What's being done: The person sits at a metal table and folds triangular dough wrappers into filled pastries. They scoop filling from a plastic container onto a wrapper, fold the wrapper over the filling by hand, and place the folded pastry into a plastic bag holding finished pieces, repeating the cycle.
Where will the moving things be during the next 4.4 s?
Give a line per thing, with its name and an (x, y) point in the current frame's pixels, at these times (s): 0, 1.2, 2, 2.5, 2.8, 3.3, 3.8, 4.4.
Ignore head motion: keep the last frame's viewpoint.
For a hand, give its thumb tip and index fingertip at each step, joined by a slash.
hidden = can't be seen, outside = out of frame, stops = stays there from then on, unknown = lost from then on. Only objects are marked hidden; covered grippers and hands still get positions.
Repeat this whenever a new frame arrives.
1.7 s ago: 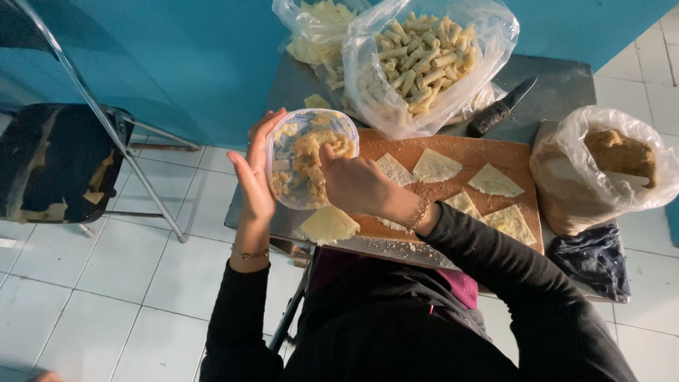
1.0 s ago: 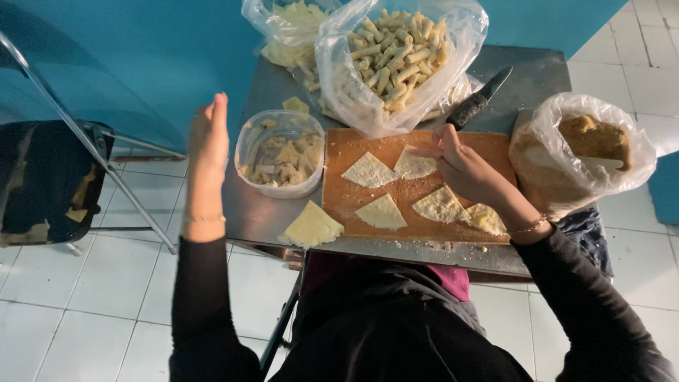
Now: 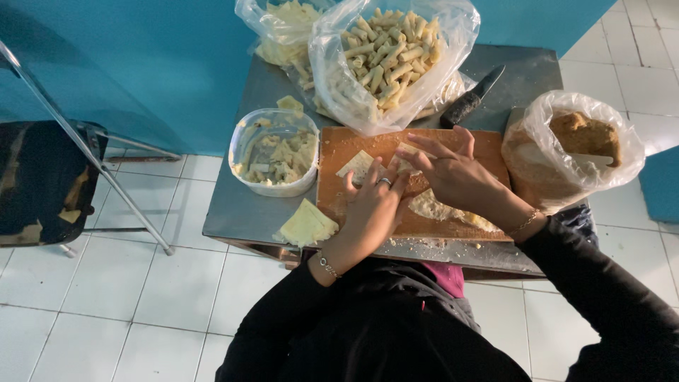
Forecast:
small pale spoon: (591, 159) (591, 159) (591, 159) (591, 159) (591, 159) (591, 159) (580, 147) (569, 135)
left hand: (410, 195)/(407, 171) (370, 195)/(367, 177) (365, 194)/(370, 179) (364, 193)/(369, 178) (361, 194)/(366, 181) (362, 191)/(366, 179) (368, 191)/(366, 179) (366, 195)/(368, 180)
right hand: (431, 175)/(403, 152) (402, 177)/(377, 153) (403, 166)/(383, 155) (410, 164)/(396, 136) (392, 194)/(374, 181) (403, 178)/(388, 167) (562, 152)/(575, 144) (582, 136)/(589, 141)

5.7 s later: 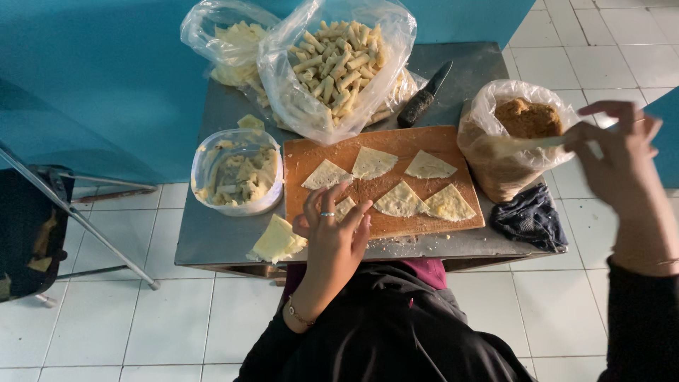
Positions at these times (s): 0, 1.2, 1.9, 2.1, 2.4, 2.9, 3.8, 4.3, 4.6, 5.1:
small pale spoon: (527, 143) (426, 185) (357, 200) (362, 199) (359, 199) (380, 190) (482, 193) (483, 192) (484, 167) (459, 143)
left hand: (366, 223)/(369, 205) (381, 222)/(395, 192) (316, 237)/(328, 213) (324, 236)/(334, 213) (324, 237)/(334, 214) (330, 231)/(340, 205) (430, 216)/(456, 195) (424, 224)/(451, 206) (414, 199)/(439, 174) (414, 171)/(433, 148)
right hand: (570, 146)/(572, 153) (460, 179)/(461, 177) (385, 190)/(386, 187) (391, 190)/(393, 186) (390, 189)/(391, 186) (414, 179)/(415, 179) (518, 193)/(522, 197) (521, 192)/(523, 197) (525, 161)/(527, 164) (491, 135)/(493, 130)

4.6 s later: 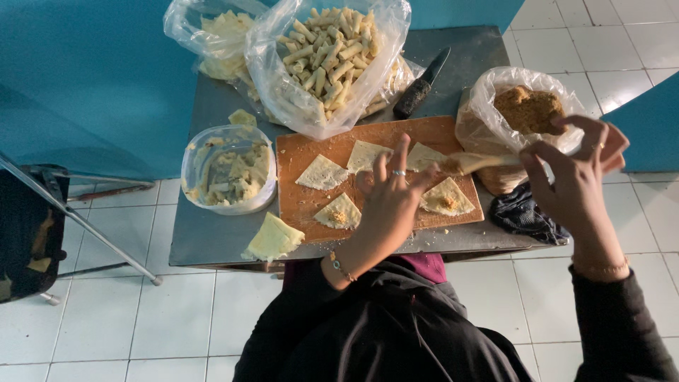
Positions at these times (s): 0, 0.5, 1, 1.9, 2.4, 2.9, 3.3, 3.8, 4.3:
small pale spoon: (483, 161) (457, 138) (453, 139) (512, 108) (510, 122) (528, 125) (525, 132) (550, 105) (415, 127)
left hand: (412, 195)/(437, 170) (412, 167)/(430, 143) (416, 168)/(424, 158) (412, 173)/(422, 150) (411, 173)/(415, 152) (405, 172)/(408, 153) (405, 169)/(403, 151) (363, 166)/(366, 147) (336, 178)/(352, 151)
right hand: (525, 155)/(527, 158) (490, 129)/(492, 124) (486, 128)/(488, 124) (573, 118)/(566, 123) (533, 127)/(534, 134) (552, 128)/(553, 132) (538, 136)/(540, 129) (607, 114)/(596, 117) (455, 118)/(455, 118)

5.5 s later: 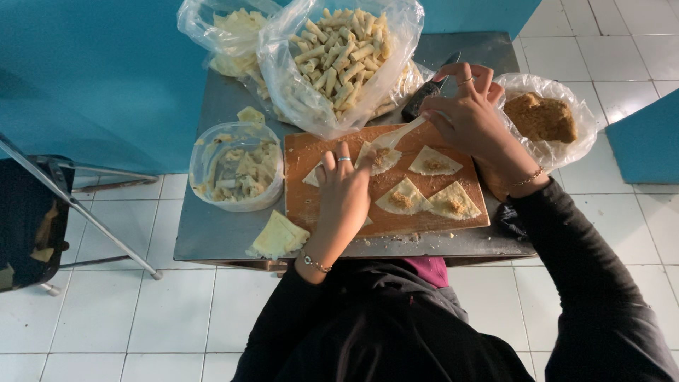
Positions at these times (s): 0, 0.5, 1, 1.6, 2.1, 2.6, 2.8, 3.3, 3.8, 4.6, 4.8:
small pale spoon: (399, 133) (365, 145) (343, 155) (361, 148) (549, 127) (538, 141) stops
triangular dough wrapper: (366, 221) (366, 221) (366, 221) (366, 221) (366, 221) (335, 224) stops
left hand: (356, 178)/(371, 148) (306, 191)/(324, 167) (309, 203)/(324, 171) (316, 191)/(319, 175) (327, 196)/(314, 198) (331, 225)/(322, 219) (329, 223)/(323, 215) (328, 231)/(329, 205) (340, 227)/(341, 209) (345, 234)/(351, 210) (342, 228)/(350, 209)
right hand: (425, 118)/(424, 116) (397, 129)/(399, 130) (372, 145)/(372, 141) (401, 140)/(401, 141) (599, 153)/(597, 145) (368, 231)/(372, 218) (365, 230)/(370, 221) (363, 229)/(369, 207) (359, 223)/(376, 185) (362, 237)/(358, 196) (362, 238)/(355, 197)

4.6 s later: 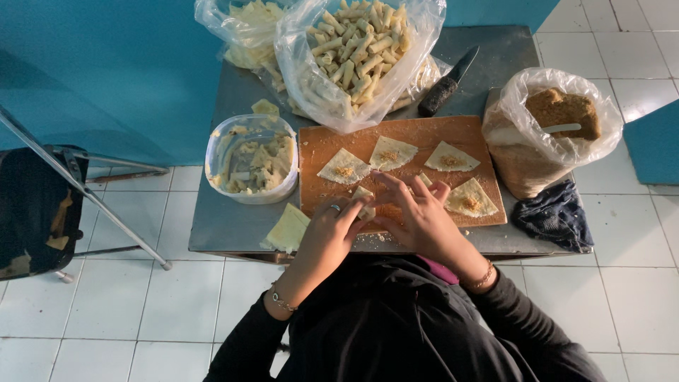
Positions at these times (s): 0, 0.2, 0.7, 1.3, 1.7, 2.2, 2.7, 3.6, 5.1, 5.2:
triangular dough wrapper: (364, 203) (364, 201) (364, 200) (363, 197) (366, 196) (361, 200) (361, 194) (362, 187) hidden hidden
left hand: (360, 221)/(367, 196) (357, 214)/(366, 195) (361, 209)/(364, 186) (355, 212)/(357, 199) (360, 210)/(359, 196) (357, 218)/(359, 204) (354, 211)/(359, 201) (349, 207)/(354, 183) (407, 197)/(393, 191) (406, 198)/(397, 192)
right hand: (377, 223)/(375, 182) (378, 224)/(372, 184) (371, 212)/(373, 201) (375, 213)/(372, 199) (376, 216)/(369, 197) (370, 213)/(368, 202) (370, 207)/(368, 199) (378, 205)/(364, 188) (451, 209)/(460, 194) (447, 207)/(458, 196)

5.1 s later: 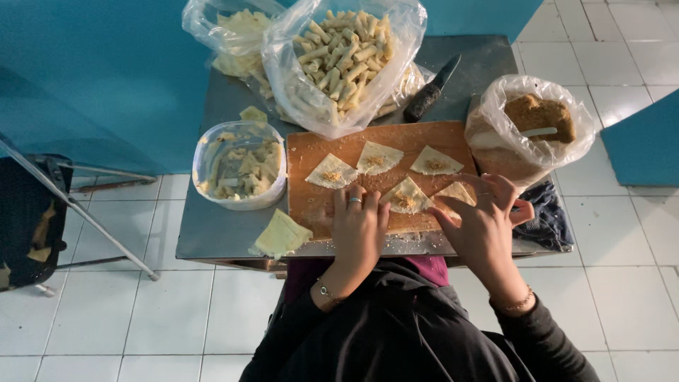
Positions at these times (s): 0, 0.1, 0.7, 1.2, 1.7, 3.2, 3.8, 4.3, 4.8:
left hand: (390, 202)/(376, 196) (389, 202)/(380, 197) (392, 206)/(392, 189) (400, 202)/(412, 177) (392, 209)/(413, 190) (387, 198)/(392, 195) (393, 195)/(395, 189) stops
right hand: (432, 213)/(441, 199) (428, 211)/(439, 200) (420, 206)/(428, 197) (421, 204)/(430, 186) (416, 206)/(422, 178) (410, 201)/(408, 192) stops

